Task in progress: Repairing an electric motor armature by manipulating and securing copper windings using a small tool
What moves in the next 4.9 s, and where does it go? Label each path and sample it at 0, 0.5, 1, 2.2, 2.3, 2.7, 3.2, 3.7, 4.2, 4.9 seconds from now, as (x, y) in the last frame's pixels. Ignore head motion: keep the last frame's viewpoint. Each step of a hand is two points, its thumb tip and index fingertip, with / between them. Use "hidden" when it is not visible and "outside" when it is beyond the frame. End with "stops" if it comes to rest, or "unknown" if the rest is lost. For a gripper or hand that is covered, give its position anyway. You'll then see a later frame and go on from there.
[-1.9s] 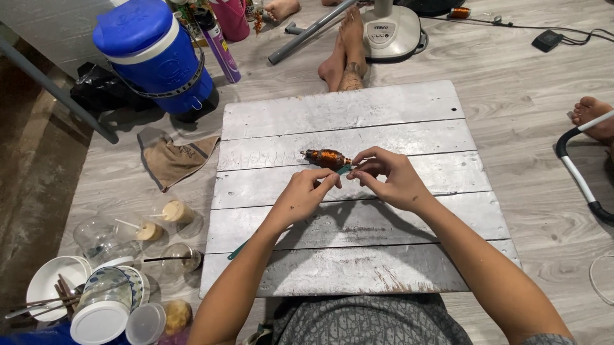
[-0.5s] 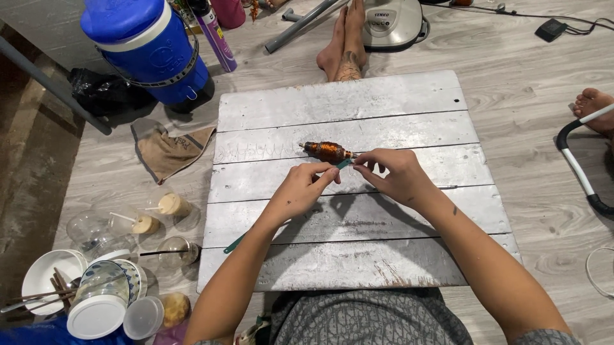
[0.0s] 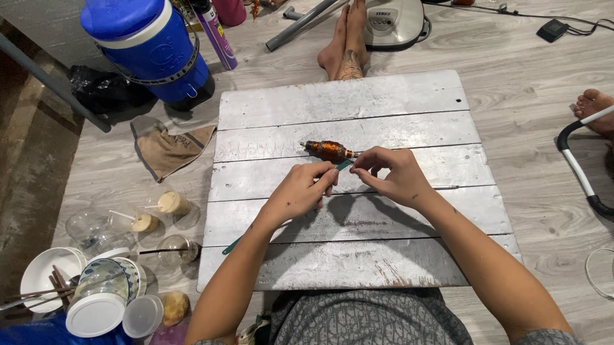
green hacksaw blade: (341, 167) (343, 170) (341, 165) (326, 156) (325, 156) (328, 157) (336, 176) (342, 178) (350, 196) (339, 162)
left hand: (332, 173)/(337, 190) (336, 171)/(341, 186) (334, 168)/(338, 186) (317, 160)/(325, 177) (316, 160)/(323, 177) (320, 161)/(327, 178) (323, 179)/(329, 193) (326, 183)/(335, 192) (337, 199)/(345, 208) (324, 166)/(330, 179)
right hand: (358, 171)/(357, 163) (360, 180)/(356, 173) (359, 180)/(353, 180) (355, 176)/(339, 180) (354, 177)/(338, 181) (349, 178)/(337, 169) (347, 184)/(341, 204) (348, 190)/(350, 206) (358, 186)/(340, 191) (348, 186)/(346, 186)

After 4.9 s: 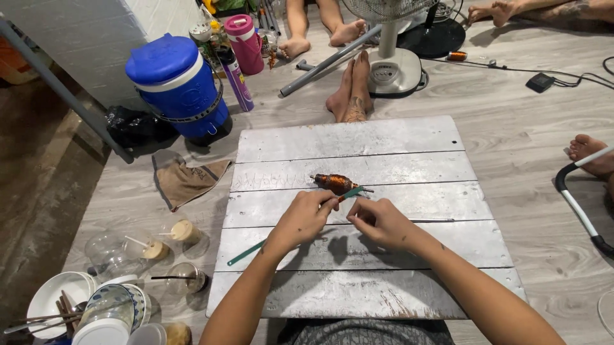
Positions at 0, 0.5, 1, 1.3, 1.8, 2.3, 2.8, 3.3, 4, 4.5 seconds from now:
green hacksaw blade: (343, 196) (268, 238) (355, 235) (339, 203) (270, 236) (354, 242) (345, 200) (335, 188) (269, 144) (351, 196)
thin metal rod with copper wire: (427, 220) (427, 220) (427, 220) (427, 220) (427, 220) (427, 220) (427, 220) (364, 228) (437, 191) hidden
left hand: (330, 200)/(335, 213) (338, 223)/(336, 232) (348, 233)/(343, 246) (333, 208)/(329, 217) (334, 224)/(332, 236) (344, 239)/(344, 251) (346, 203)/(332, 221) (332, 194)/(321, 214) (269, 150)/(266, 177) (353, 199)/(337, 203)
right hand: (352, 220)/(350, 220) (354, 218)/(356, 221) (357, 213)/(359, 216) (354, 219)/(356, 221) (354, 225)/(354, 226) (353, 219)/(359, 219) (351, 221)/(349, 222) (373, 234)/(371, 226) (444, 203)/(447, 197) (399, 177)/(386, 168)

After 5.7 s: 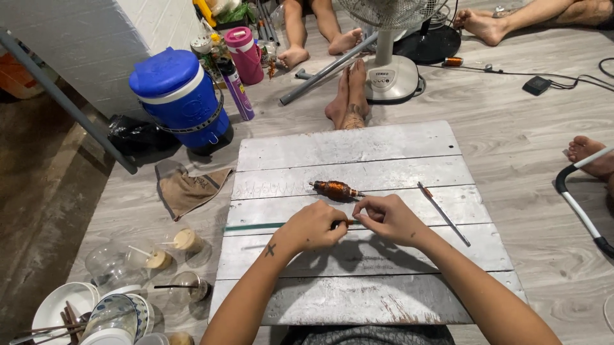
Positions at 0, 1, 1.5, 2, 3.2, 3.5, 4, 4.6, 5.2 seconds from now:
green hacksaw blade: (347, 222) (359, 237) (341, 211) (344, 209) (342, 201) (348, 212) (342, 201) (341, 217) (350, 236)
left hand: (343, 224)/(332, 234) (354, 233)/(351, 238) (335, 217)/(336, 217) (339, 212)/(338, 216) (330, 208)/(336, 209) (336, 218)/(343, 223) (327, 208)/(334, 213) (336, 219)/(340, 226) (338, 238)/(344, 244)
right hand: (359, 217)/(356, 217) (358, 214)/(355, 213) (352, 227)/(354, 226) (352, 227)/(357, 226) (350, 214)/(347, 213) (354, 213)/(347, 209) (352, 216)/(349, 216) (352, 213)/(349, 211) (354, 207)/(353, 205)

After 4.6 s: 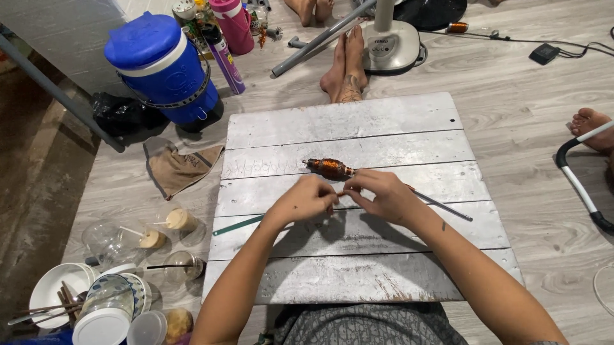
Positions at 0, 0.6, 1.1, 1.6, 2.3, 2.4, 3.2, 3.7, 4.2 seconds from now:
green hacksaw blade: (338, 196) (347, 215) (340, 184) (339, 181) (338, 184) (340, 190) (343, 186) (342, 182) (334, 178)
left hand: (333, 198)/(337, 204) (335, 217)/(341, 223) (327, 190)/(336, 195) (326, 190)/(330, 201) (325, 191)/(332, 202) (327, 194)/(337, 203) (333, 186)/(337, 191) (337, 186)/(335, 189) (326, 181)/(329, 184)
right hand: (350, 191)/(346, 189) (352, 185)/(350, 184) (346, 204)/(342, 204) (349, 205)/(348, 203) (345, 203)/(344, 203) (346, 199)/(344, 200) (345, 209)/(343, 206) outside (361, 196)/(373, 190)

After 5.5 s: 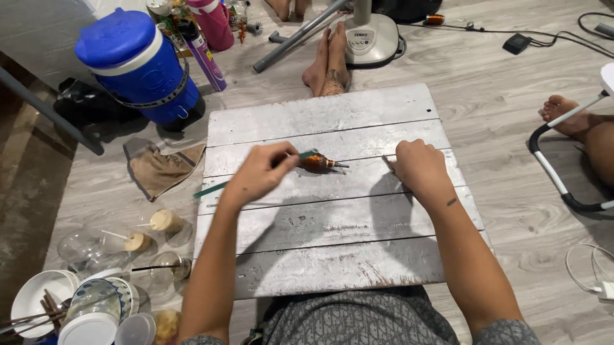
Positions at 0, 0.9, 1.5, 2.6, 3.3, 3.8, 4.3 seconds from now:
green hacksaw blade: (301, 156) (326, 192) (336, 198) (318, 165) (324, 186) (325, 166) (320, 174)
thin metal rod with copper wire: (391, 166) (405, 186) stops
left hand: (296, 158)/(300, 161) (317, 194)/(321, 203) (325, 199)/(321, 213) (308, 169)/(311, 182) (316, 188)/(319, 196) (313, 170)/(320, 180) (310, 182)/(314, 188)
right hand: (400, 167)/(408, 165) (333, 183)/(331, 180) (336, 167)/(338, 167) (331, 189)/(334, 189) (334, 181)/(329, 179) stops

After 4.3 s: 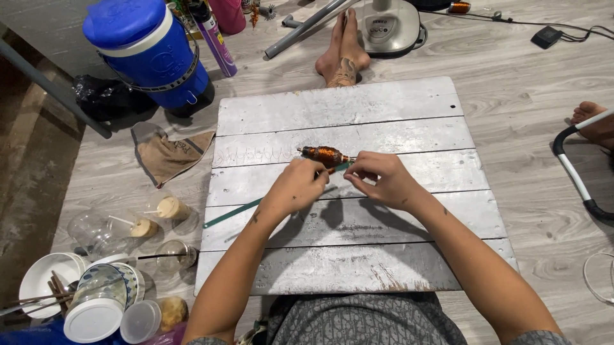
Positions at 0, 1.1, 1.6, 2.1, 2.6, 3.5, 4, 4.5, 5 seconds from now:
green hacksaw blade: (333, 170) (336, 156) (339, 185) (335, 168) (338, 186) (336, 153) (336, 151) (337, 154) (344, 188)
left hand: (322, 178)/(325, 184) (324, 163)/(329, 175) (330, 186)/(330, 201) (324, 173)/(324, 187) (328, 186)/(330, 202) (325, 163)/(328, 176) (324, 162)/(328, 173) (325, 163)/(330, 176) (332, 186)/(333, 202)

